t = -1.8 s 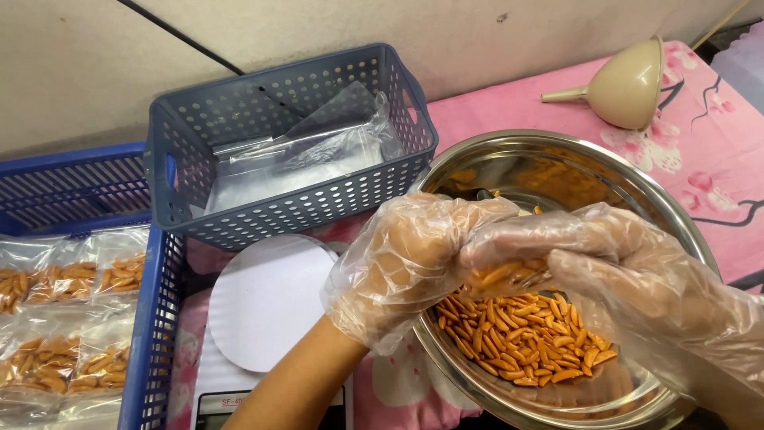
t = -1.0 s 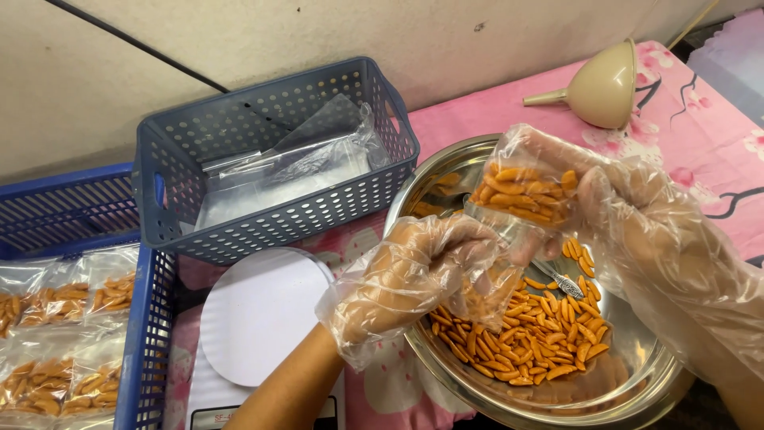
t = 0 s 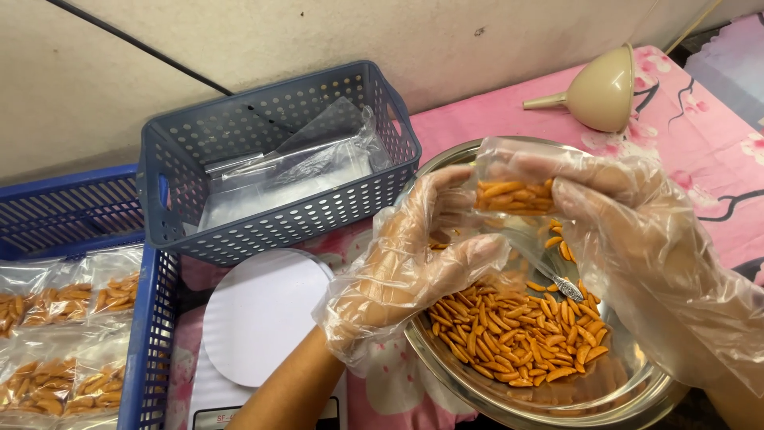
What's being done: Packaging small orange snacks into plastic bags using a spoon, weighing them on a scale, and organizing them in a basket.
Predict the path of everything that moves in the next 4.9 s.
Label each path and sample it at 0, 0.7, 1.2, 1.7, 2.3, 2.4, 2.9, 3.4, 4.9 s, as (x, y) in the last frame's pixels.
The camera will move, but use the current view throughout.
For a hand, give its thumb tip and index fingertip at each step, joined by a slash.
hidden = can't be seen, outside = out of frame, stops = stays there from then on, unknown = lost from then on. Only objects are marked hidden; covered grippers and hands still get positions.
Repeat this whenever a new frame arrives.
clear plastic bag of orange snacks: (516, 197) (486, 227) (486, 235) (473, 225) (473, 216) (474, 210) (470, 239) (448, 273) (455, 230)
left hand: (496, 245)/(480, 171) (492, 228)/(491, 214) (496, 247)/(503, 209) (485, 231)/(482, 202) (466, 217)/(464, 184) (460, 208)/(456, 178) (429, 176)/(466, 217) (439, 208)/(468, 189) (444, 196)/(458, 172)
right hand: (554, 192)/(513, 163) (559, 181)/(535, 210) (518, 208)/(497, 178) (500, 201)/(484, 157) (482, 208)/(463, 184) (488, 199)/(477, 178) (506, 221)/(483, 207) (489, 259)/(451, 251) (474, 239)/(470, 223)

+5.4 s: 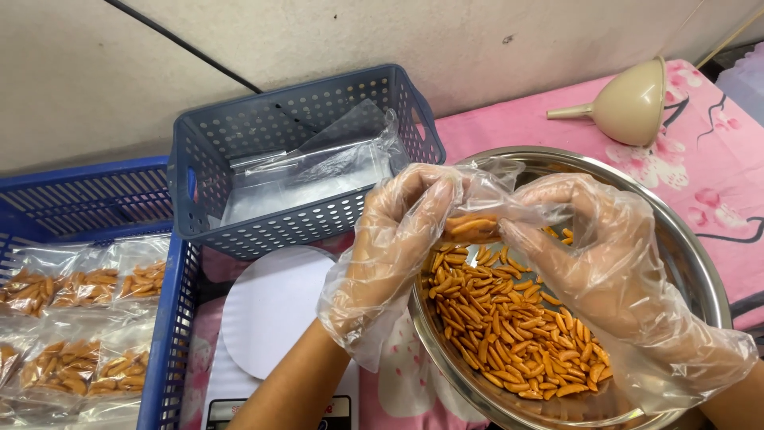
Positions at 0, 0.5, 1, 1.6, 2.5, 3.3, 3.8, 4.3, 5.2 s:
clear plastic bag of orange snacks: (475, 221) (472, 233) (494, 235) (479, 232) (190, 386) (13, 392) outside (40, 284) (118, 285)
left hand: (452, 186)/(471, 194) (451, 184)/(488, 197) (486, 217)/(496, 199) (430, 231)/(435, 187) (76, 417)/(161, 387) outside outside (1, 301)/(33, 308) (63, 300)/(69, 299)
right hand: (509, 220)/(513, 213) (500, 217)/(500, 217) (515, 213)/(527, 193) (494, 202)/(488, 173) (164, 352)/(187, 337) (8, 360)/outside outside (53, 242)/(43, 235) (135, 246)/(130, 232)

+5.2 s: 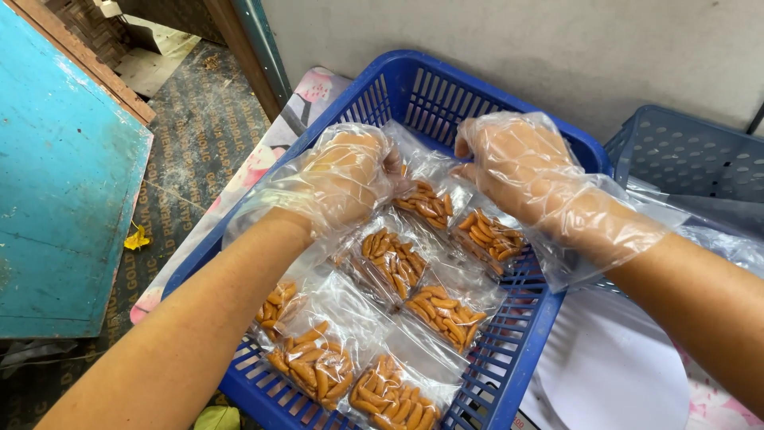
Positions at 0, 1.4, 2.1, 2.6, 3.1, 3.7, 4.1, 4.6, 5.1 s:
clear plastic bag: hidden hidden hidden (727, 272) outside outside outside outside outside
left hand: (398, 182)/(391, 180) (447, 172)/(446, 176) outside/(761, 262) (689, 293)/(658, 260) outside outside/(740, 254) outside outside outside
right hand: (462, 172)/(465, 156) (466, 254)/(482, 247) outside (746, 277)/(751, 306) outside outside outside outside outside

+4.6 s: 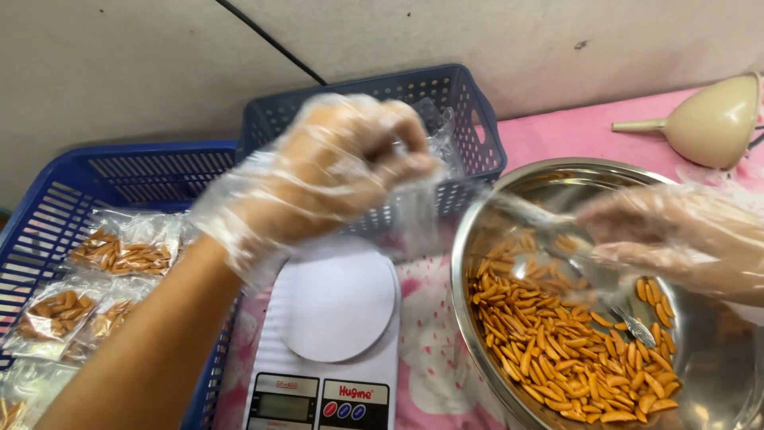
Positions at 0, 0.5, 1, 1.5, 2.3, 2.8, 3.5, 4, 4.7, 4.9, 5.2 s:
clear plastic bag: (501, 221) (561, 287) (595, 275) (602, 257) (546, 224) (578, 267) (582, 260) (581, 261) (582, 251) (590, 253) (593, 260)
left hand: (429, 165)/(418, 175) (599, 256)/(556, 252) (623, 194)/(585, 211) (592, 126)/(565, 155) (454, 124)/(448, 149) (593, 324)/(603, 199) (515, 241)/(526, 248) (604, 335)/(596, 189) (570, 236)/(564, 237) (583, 244)/(576, 215) (598, 266)/(607, 275)
right hand: (605, 257)/(580, 218) (604, 253)/(602, 263) (625, 290)/(687, 305) (658, 283)/(640, 283) (653, 297)/(636, 285) (624, 297)/(599, 283) (677, 302)/(662, 305) (623, 258)/(694, 298) (606, 251)/(614, 259) (598, 251)/(612, 261) (598, 255)/(599, 263)

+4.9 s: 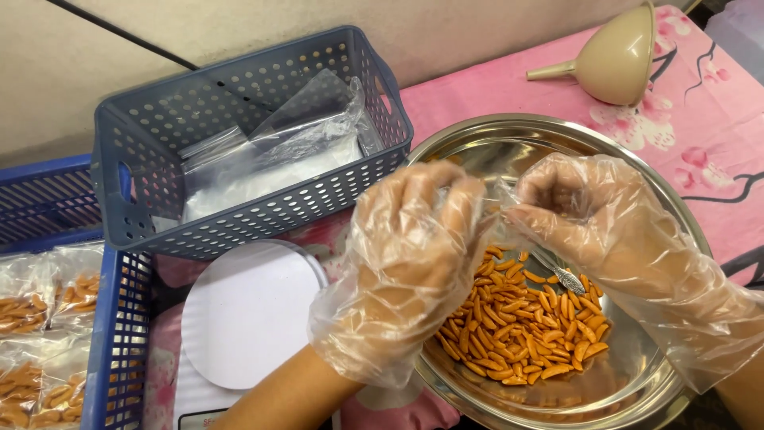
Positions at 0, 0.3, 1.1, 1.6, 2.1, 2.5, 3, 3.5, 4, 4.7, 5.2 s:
clear plastic bag: (498, 217) (501, 225) (490, 234) (501, 228) (469, 252) (462, 270) (460, 272) (469, 267) (468, 255) (478, 258) (475, 258)
metal spoon: (540, 256) (540, 256) (540, 256) (540, 256) (540, 256) (540, 256) (540, 256) (510, 229) (528, 252) (535, 297) (579, 260)
left hand: (487, 211)/(473, 181) (501, 234)/(513, 240) (485, 223)/(476, 242) (477, 218)/(465, 242) (456, 211)/(445, 247) (453, 235)/(441, 260) (453, 231)/(438, 259) (458, 230)/(447, 254) (450, 215)/(436, 246) (454, 225)/(450, 243) (459, 225)/(457, 235)
right hand: (509, 212)/(524, 220) (508, 218)/(512, 225) (488, 248)/(502, 235) (528, 220)/(552, 207) (475, 272)/(472, 233) (485, 305)/(479, 280) (518, 242)/(516, 209) (523, 258)/(519, 229) (553, 259)/(555, 262) (581, 294)/(552, 280) (671, 245)/(622, 241)

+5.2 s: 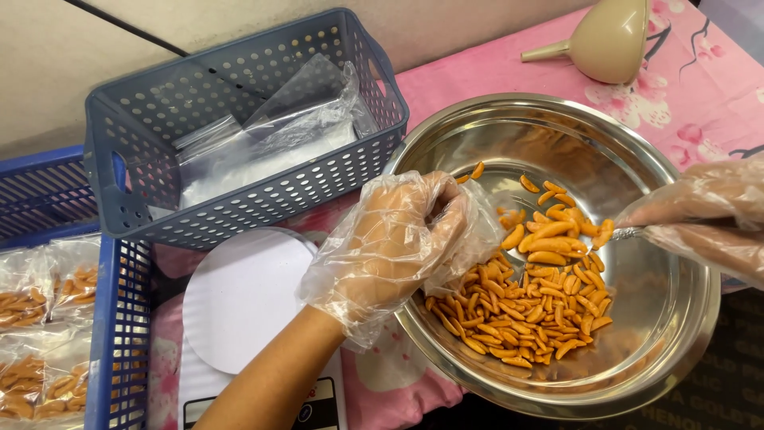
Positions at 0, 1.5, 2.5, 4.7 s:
clear plastic bag: (475, 239) (448, 246) (447, 241) (440, 230)
metal spoon: (579, 239) (543, 189) (497, 279) (542, 151)
left hand: (459, 206)/(457, 217) (445, 186)/(451, 228) (442, 175)/(449, 216) (423, 162)/(430, 199)
right hand: (671, 221)/(622, 219) (727, 183)/(729, 184) (532, 281)/(515, 265) (625, 189)/(601, 153)

